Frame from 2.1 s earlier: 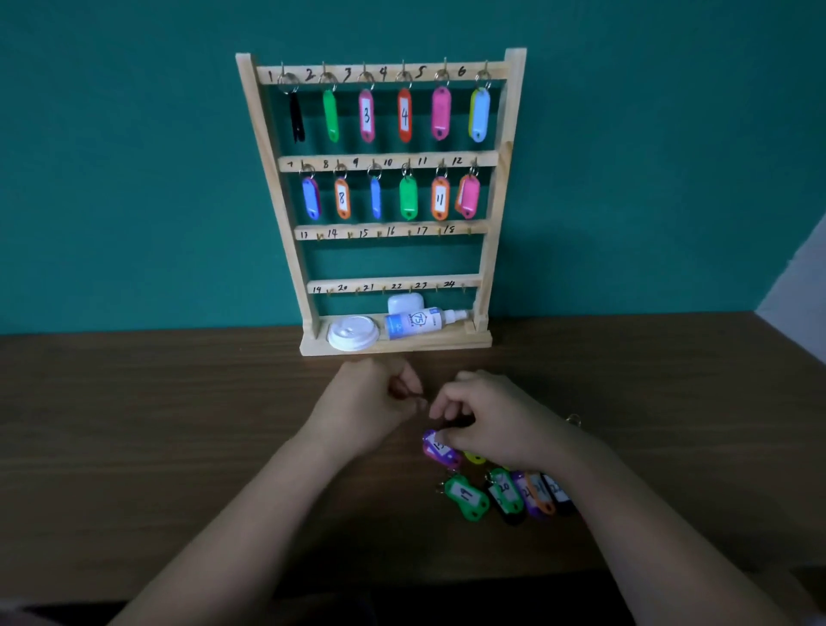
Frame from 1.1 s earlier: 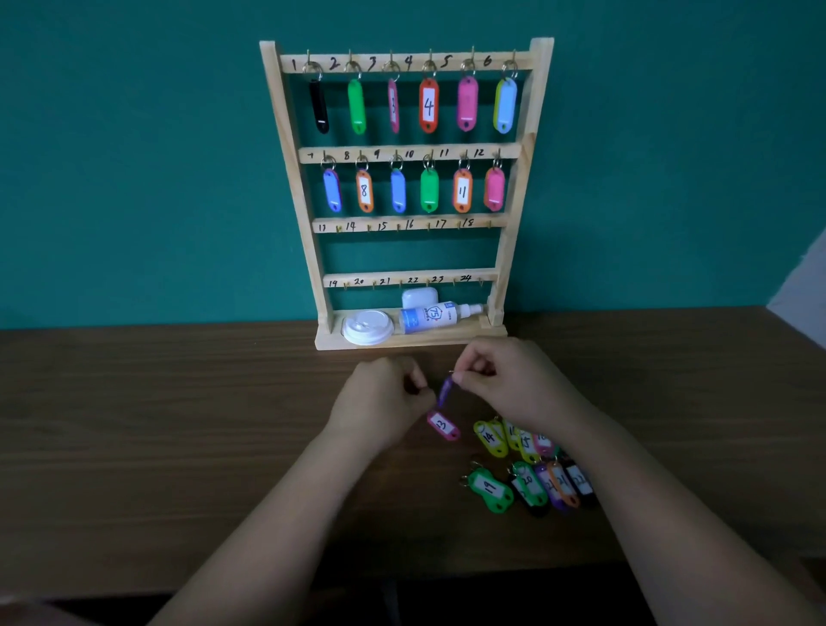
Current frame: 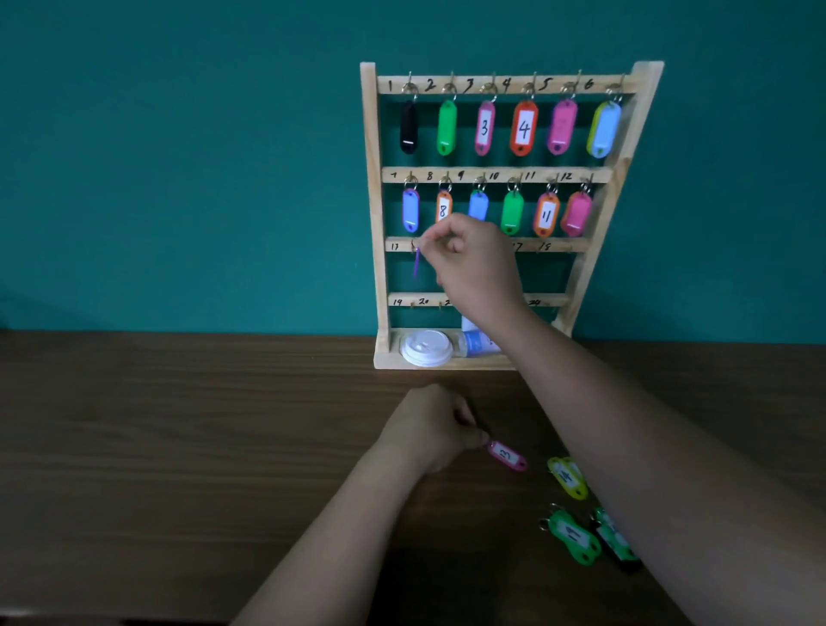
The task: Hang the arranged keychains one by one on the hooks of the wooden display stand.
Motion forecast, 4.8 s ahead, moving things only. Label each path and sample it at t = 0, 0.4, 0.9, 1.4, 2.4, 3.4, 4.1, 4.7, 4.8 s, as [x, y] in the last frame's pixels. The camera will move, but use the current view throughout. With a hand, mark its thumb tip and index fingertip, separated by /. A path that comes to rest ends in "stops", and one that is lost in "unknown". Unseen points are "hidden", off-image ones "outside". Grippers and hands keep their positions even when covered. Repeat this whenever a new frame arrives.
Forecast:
pink key tag 13: [507, 456] [510, 456] [453, 366] [412, 273] stops
yellow key tag 14: [567, 478] [567, 478] [567, 478] [567, 478] [567, 478] [563, 462] [481, 292] [444, 271] [442, 274]
yellow key tag 14: [574, 476] [574, 476] [574, 476] [574, 476] [574, 476] [545, 459] [477, 382] [448, 379] [447, 380]
left hand: [485, 434]/[473, 432] [490, 439]/[482, 435] [441, 353]/[453, 360] [400, 242]/[404, 252] [501, 391]/[502, 391] [532, 430]/[537, 428] [464, 362]/[473, 367] [437, 355]/[443, 359] [433, 351]/[440, 357]
right hand: [428, 242]/[426, 250] [426, 243]/[422, 252] [471, 294]/[465, 286] [526, 372]/[517, 369] [576, 441]/[566, 438] [568, 436]/[567, 439] [490, 273]/[488, 284] [459, 239]/[450, 253] [461, 240]/[452, 254]

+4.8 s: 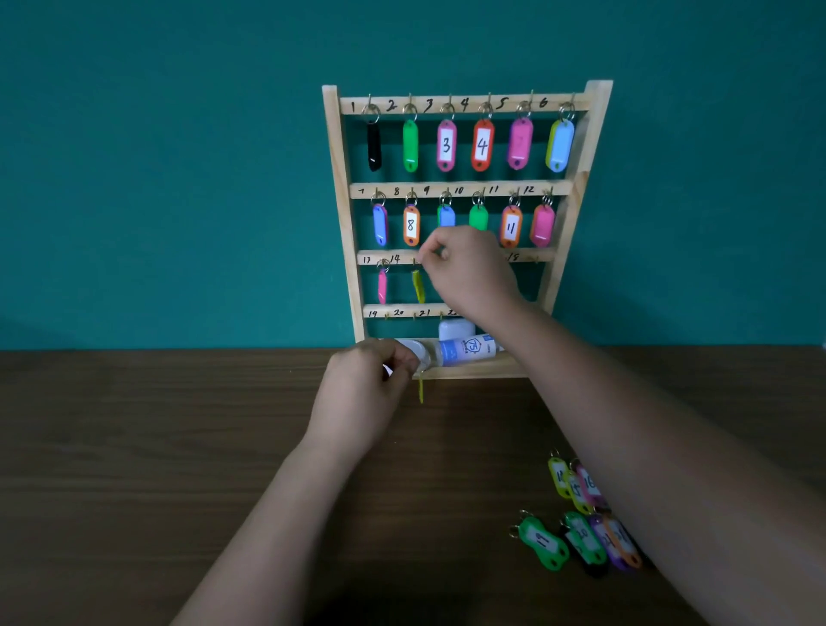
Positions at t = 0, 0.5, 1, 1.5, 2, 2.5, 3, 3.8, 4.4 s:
yellow key tag 14: [421, 390] [412, 304] [411, 284] stops
yellow key tag 15: [578, 493] [578, 493] [578, 493] [578, 493] [578, 493] [578, 493] [572, 495] [552, 488] [563, 491]
yellow key tag 15: [560, 476] [560, 476] [560, 476] [560, 476] [560, 476] [553, 470] [544, 467] [539, 461] [544, 456]
left hand: [405, 363]/[411, 368] [397, 275]/[403, 283] [402, 256]/[406, 261] [495, 365]/[492, 356] [546, 451]/[566, 433] [535, 445]/[540, 443] [526, 442]/[532, 442] [524, 445]/[530, 443] [517, 439]/[522, 438]
right hand: [430, 253]/[422, 267] [467, 309]/[463, 317] [524, 385]/[516, 390] [572, 429]/[562, 424] [581, 472]/[569, 454] [573, 470]/[568, 465] [561, 482]/[555, 465] [543, 465]/[543, 461] [558, 469]/[559, 450]

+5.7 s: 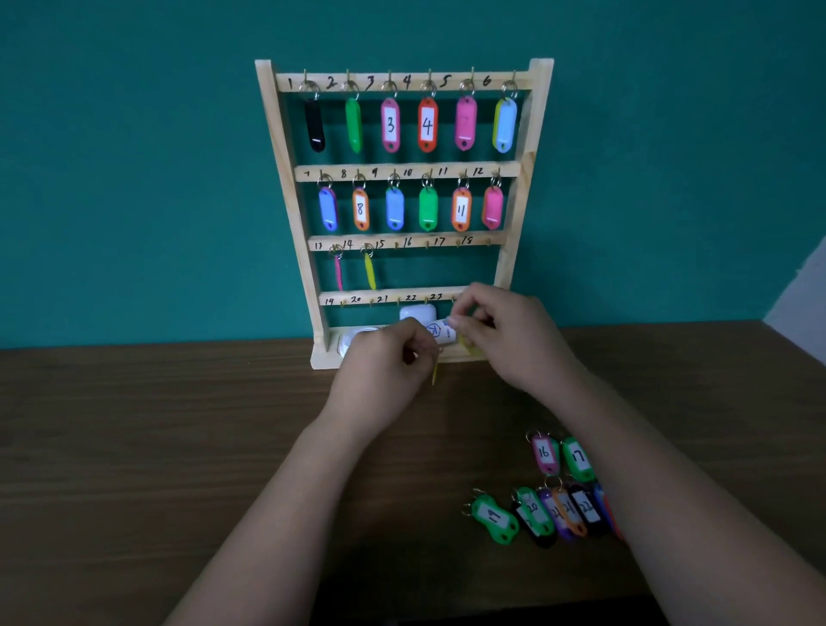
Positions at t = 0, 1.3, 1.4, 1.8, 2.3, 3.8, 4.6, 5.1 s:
yellow key tag 15: [466, 339] [398, 271] stops
yellow key tag 15: [435, 372] [400, 268] stops
pink key tag 16: [545, 454] [545, 454] [545, 454] [545, 454] [545, 454] [443, 365] [418, 326] [424, 264]
green key tag 16: [555, 453] [555, 453] [555, 453] [555, 453] [555, 453] [451, 291] [429, 263] [433, 265]
left hand: [427, 353]/[432, 353] [386, 234]/[386, 238] [384, 233]/[385, 239] [391, 248]/[387, 247] [493, 366]/[493, 365] [432, 350]/[438, 351] [404, 301]/[410, 298] [421, 234]/[419, 241]
right hand: [452, 317]/[454, 321] [429, 250]/[423, 250] [438, 262]/[430, 261] [500, 320]/[495, 316] [550, 411]/[535, 402] [446, 271]/[453, 280] [442, 240]/[442, 250] [492, 346]/[487, 343]

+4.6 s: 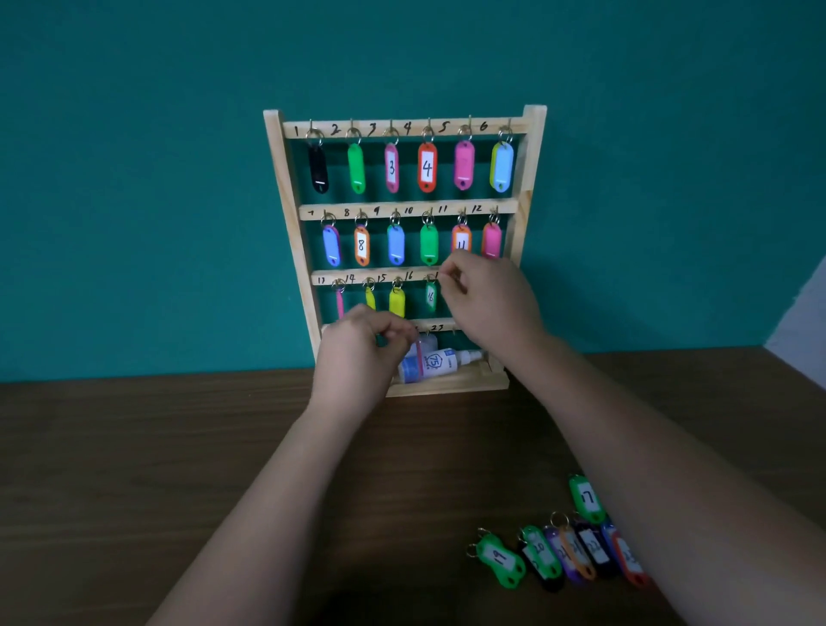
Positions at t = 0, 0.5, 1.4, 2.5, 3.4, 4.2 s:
pink key tag 16: [421, 359] [426, 297] [430, 304] stops
green key tag 17: [587, 498] [587, 498] [587, 498] [585, 457] [564, 425] [458, 279]
green key tag 17: hidden hidden [583, 501] [586, 499] [561, 465] [462, 381]
left hand: [406, 334]/[413, 332] [423, 269]/[421, 275] [503, 388]/[503, 381] [561, 466]/[567, 460] [546, 440]/[548, 437] [446, 369]/[438, 371]
right hand: [443, 275]/[443, 284] [495, 380]/[490, 377] [599, 452]/[586, 448] [586, 456]/[580, 447] [569, 400]/[561, 398] [474, 274]/[466, 280]

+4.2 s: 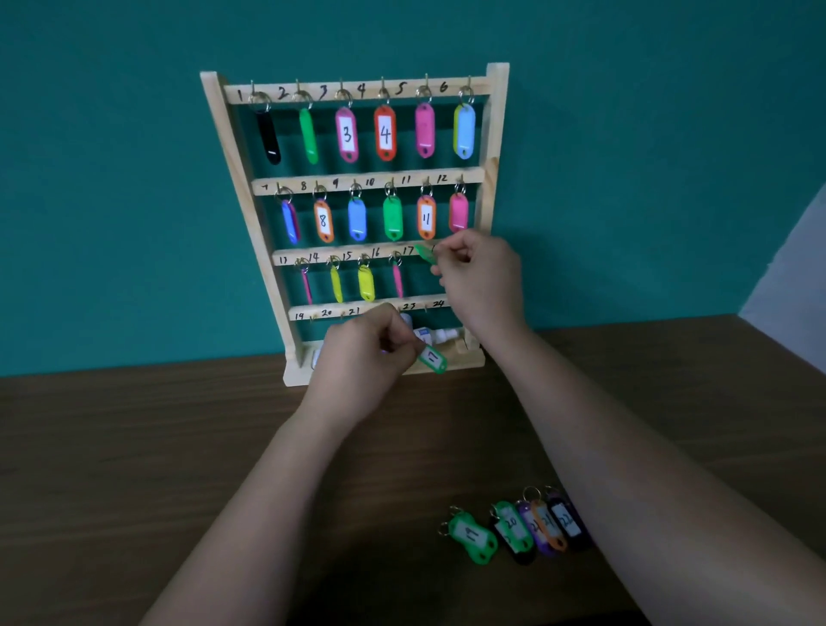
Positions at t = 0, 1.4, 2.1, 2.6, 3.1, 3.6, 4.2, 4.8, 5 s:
green key tag 17: [426, 254] [426, 276] stops
green key tag 17: [432, 359] [417, 277] [431, 281] stops
pink key tag 18: [589, 473] [589, 473] [589, 473] [589, 473] [589, 473] [603, 474] [620, 476] [596, 443] [523, 363]
green key tag 18: [578, 467] [578, 467] [578, 467] [578, 467] [578, 467] [568, 468] [558, 440] [525, 399] [499, 366]
left hand: [415, 347]/[407, 350] [406, 245]/[424, 241] [424, 272]/[427, 264] [548, 416]/[557, 407] [573, 432]/[570, 427] [569, 429]/[568, 427] [551, 405]/[552, 407] [521, 372]/[521, 376] [488, 343]/[489, 349]
right hand: [443, 248]/[434, 255] [530, 353]/[523, 349] [563, 371]/[555, 366] [582, 432]/[583, 434] [586, 449]/[586, 446] [582, 451]/[579, 439] [598, 445]/[599, 444] [581, 416]/[577, 418] [542, 352]/[535, 352]

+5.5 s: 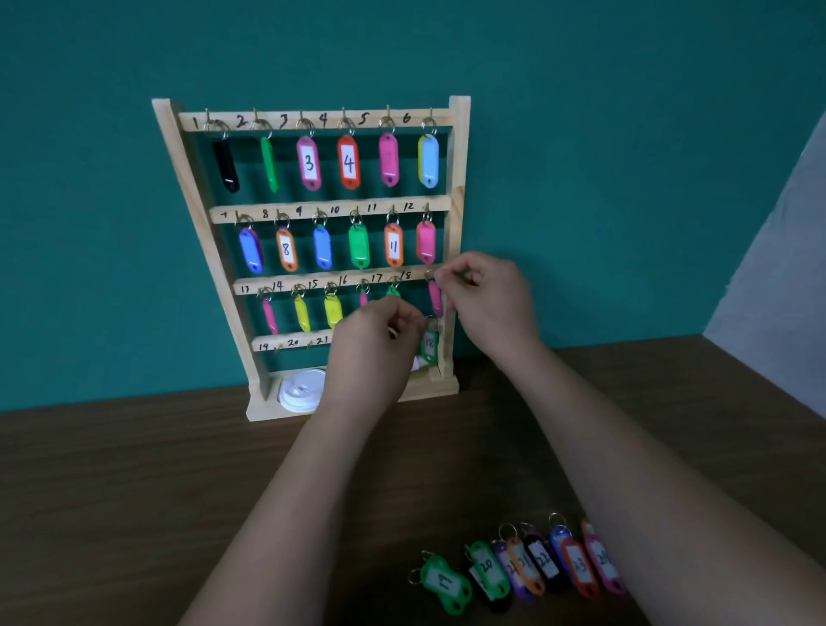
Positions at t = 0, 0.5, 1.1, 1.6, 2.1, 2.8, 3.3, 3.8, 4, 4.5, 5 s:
green key tag 18: [429, 346] [420, 303] stops
green key tag 19: [447, 583] [447, 583] [447, 583] [447, 583] [447, 583] [441, 568] [432, 564] [382, 471] [354, 418] [283, 379] [282, 369]
green key tag 19: [445, 592] [445, 592] [445, 592] [445, 592] [445, 592] [437, 586] [421, 574] [369, 482] [315, 434] [259, 390] [268, 373]
left hand: [417, 321]/[417, 328] [414, 278]/[416, 288] [413, 281]/[418, 289] [409, 333]/[406, 340] [398, 486]/[390, 487] [417, 572]/[406, 552] [408, 549]/[407, 534] [351, 464]/[355, 460] [299, 417]/[304, 416] [241, 368]/[243, 370] [249, 352]/[255, 356]
right hand: [441, 272]/[437, 279] [449, 297]/[442, 300] [454, 382]/[447, 381] [447, 474]/[438, 470] [432, 562]/[433, 543] [428, 544]/[428, 550] [424, 538]/[420, 536] [387, 445]/[385, 455] [357, 396]/[356, 411] [296, 351]/[288, 363] [289, 349]/[292, 367]

